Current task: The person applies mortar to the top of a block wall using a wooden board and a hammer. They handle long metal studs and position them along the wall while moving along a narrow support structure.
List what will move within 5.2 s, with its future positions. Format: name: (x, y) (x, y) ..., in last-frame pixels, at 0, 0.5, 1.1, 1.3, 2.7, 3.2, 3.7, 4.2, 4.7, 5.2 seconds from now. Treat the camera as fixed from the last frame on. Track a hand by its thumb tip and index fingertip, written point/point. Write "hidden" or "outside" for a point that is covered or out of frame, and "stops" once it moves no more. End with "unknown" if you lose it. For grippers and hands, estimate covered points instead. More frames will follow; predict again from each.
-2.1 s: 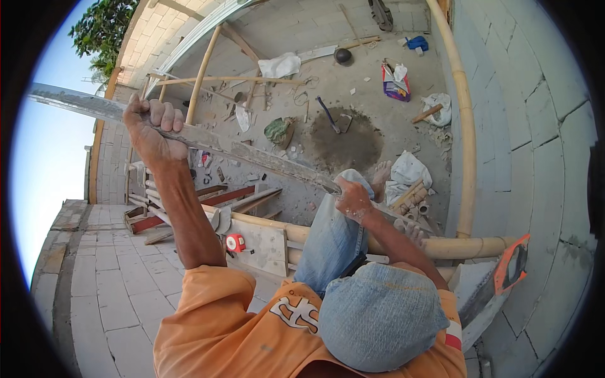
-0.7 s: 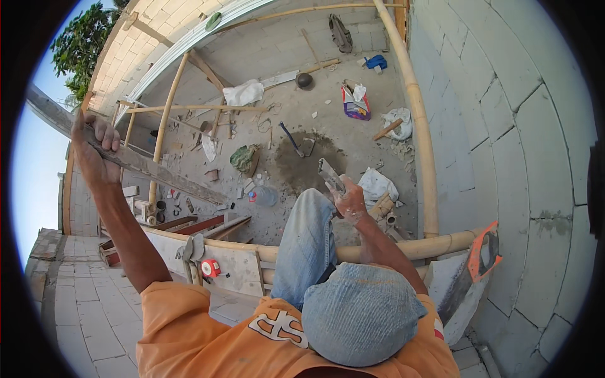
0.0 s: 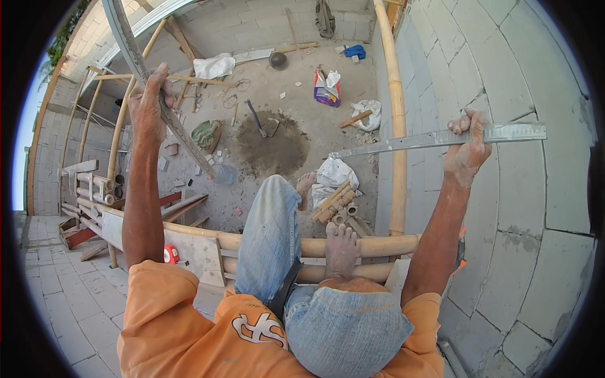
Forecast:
mortar-stained metal stud: (147, 83) (206, 67) (350, 82) (339, 72) (334, 79) (344, 86) (366, 93) (374, 83) (360, 81) (354, 85)
shiny metal stud with bent tip: (444, 138) (437, 128) (421, 97) (408, 80) (363, 86) (364, 94) (377, 98) (388, 90) (394, 101) (394, 107)
left hand: (162, 68)/(166, 76) (223, 104)/(216, 109) (303, 146)/(297, 134) (302, 145)/(299, 131) (307, 154)/(311, 136) (309, 160)/(315, 142) (315, 165)/(314, 151) (315, 166)/(319, 156) (309, 157)/(312, 152) (308, 149)/(310, 153)
right hand: (481, 114)/(467, 111) (495, 108)/(479, 106) (464, 65)/(437, 75) (445, 63)/(431, 62) (323, 120)/(330, 113) (327, 126)/(335, 111) (310, 132)/(308, 136) (314, 127)/(313, 147) (325, 140)/(313, 124) (330, 141)/(319, 121)

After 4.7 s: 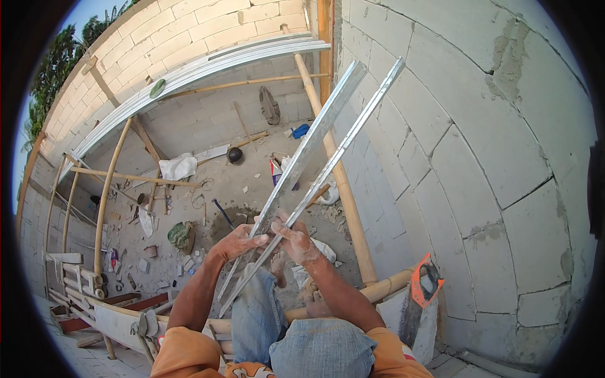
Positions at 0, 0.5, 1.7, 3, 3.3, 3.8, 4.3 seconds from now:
mortar-stained metal stud: (293, 170) (290, 174) (180, 201) (161, 189) (141, 184) (167, 175) (257, 181)
shiny metal stud with bent tip: (321, 178) (321, 183) (308, 218) (329, 206) (300, 221) (321, 211) (313, 178)
left hand: (267, 241)/(271, 236) (265, 235)/(269, 237) (188, 230)/(189, 227) (180, 262)/(173, 256) (162, 257)/(154, 253) (178, 255)/(173, 252) (243, 262)/(237, 244)
right hand: (275, 224)/(265, 214) (278, 224)/(269, 211) (324, 185)/(315, 188) (320, 203)/(308, 193) (322, 205)/(307, 201) (288, 215)/(285, 208) (252, 231)/(252, 225)

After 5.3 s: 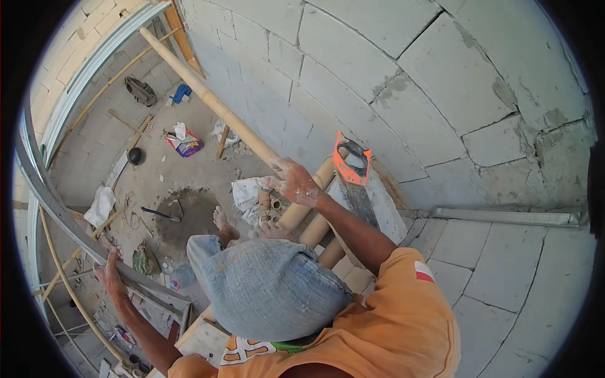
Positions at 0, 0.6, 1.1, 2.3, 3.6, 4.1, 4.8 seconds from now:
mortar-stained metal stud: (64, 217) (59, 278) outside outside (94, 210) (109, 196) (102, 167)
shiny metal stud with bent tip: (59, 219) (55, 283) (111, 374) outside (91, 205) (107, 190) (101, 161)
wooden-handled hammer: outside outside outside outside outside (199, 374) outside
left hand: (113, 250)/(109, 252) (92, 283)/(92, 285) (92, 367)/(94, 366) unknown
right hand: (264, 181)/(273, 162) (359, 158)/(369, 147) (364, 151)/(363, 141) (182, 147)/(178, 123) (135, 207)/(116, 197) (148, 188)/(129, 176) (144, 161)/(128, 147)

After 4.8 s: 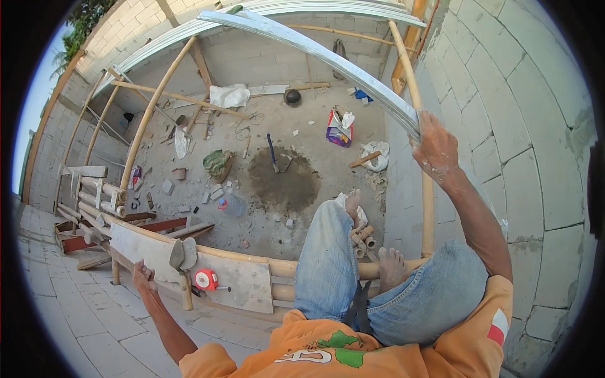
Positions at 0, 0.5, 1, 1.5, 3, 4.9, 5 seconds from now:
mortar-stained metal stud: (380, 96) (291, 82) (286, 106) (274, 118) (349, 58) (394, 60) (386, 55)
shiny metal stud with bent tip: (386, 93) (298, 78) (292, 101) (281, 112) (362, 61) (402, 69) (395, 65)
wooden-handled hammer: (115, 253) (166, 182) (220, 164) (207, 157) (347, 31) (403, 16) (389, 11)
left hand: (141, 261)/(141, 265) (248, 164)/(241, 172) (323, 148)/(312, 153) (321, 146)/(312, 142) (335, 29)/(332, 21) (372, 23)/(368, 23) (360, 22)/(356, 22)
right hand: (417, 138)/(421, 117) (374, 154)/(376, 130) (361, 181)/(362, 151) (355, 190)/(357, 144) (490, 249)/(490, 251) (413, 235)/(422, 236) (413, 235)/(422, 237)

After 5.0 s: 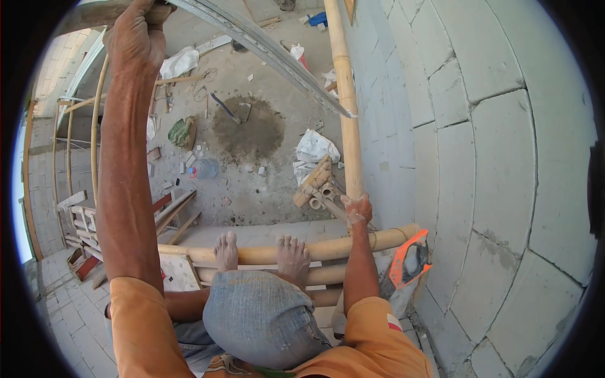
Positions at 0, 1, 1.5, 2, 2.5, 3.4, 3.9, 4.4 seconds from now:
mortar-stained metal stud: (194, 8) (43, 96) hidden hidden hidden hidden hidden hidden
shiny metal stud with bent tip: (216, 9) (47, 89) hidden hidden hidden hidden hidden hidden
right hand: (343, 199)/(360, 197) (363, 212)/(392, 201) (572, 191)/(589, 162) unknown

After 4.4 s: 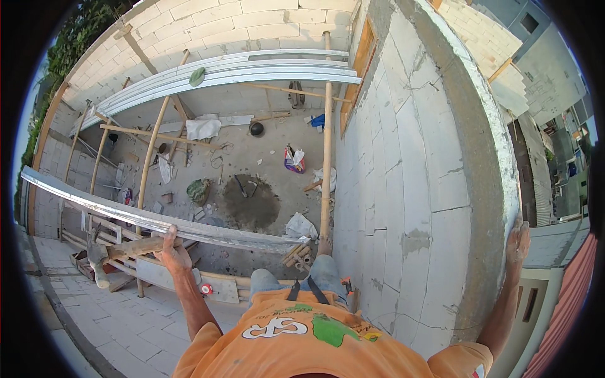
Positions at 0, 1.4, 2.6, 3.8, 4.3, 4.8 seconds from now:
mortar-stained metal stud: (151, 225) (180, 219) (223, 103) (240, 50) (255, 26) (266, 15)
shiny metal stud with bent tip: (158, 219) (188, 211) (229, 100) (246, 49) (260, 26) (270, 15)
wooden-handled hammer: (123, 250) (131, 253) (183, 109) (216, 54) (232, 19) (244, 8)
left hand: (171, 230)/(162, 225) (167, 219)/(168, 216) (227, 102)/(219, 102) (252, 53)/(246, 55) (261, 27)/(256, 28) (270, 17)/(265, 17)
right hand: (520, 225)/(523, 222) (500, 141)/(511, 142) (472, 48)/(479, 57) (455, 44)/(468, 45) (445, 29)/(455, 29) (445, 29)/(458, 32)

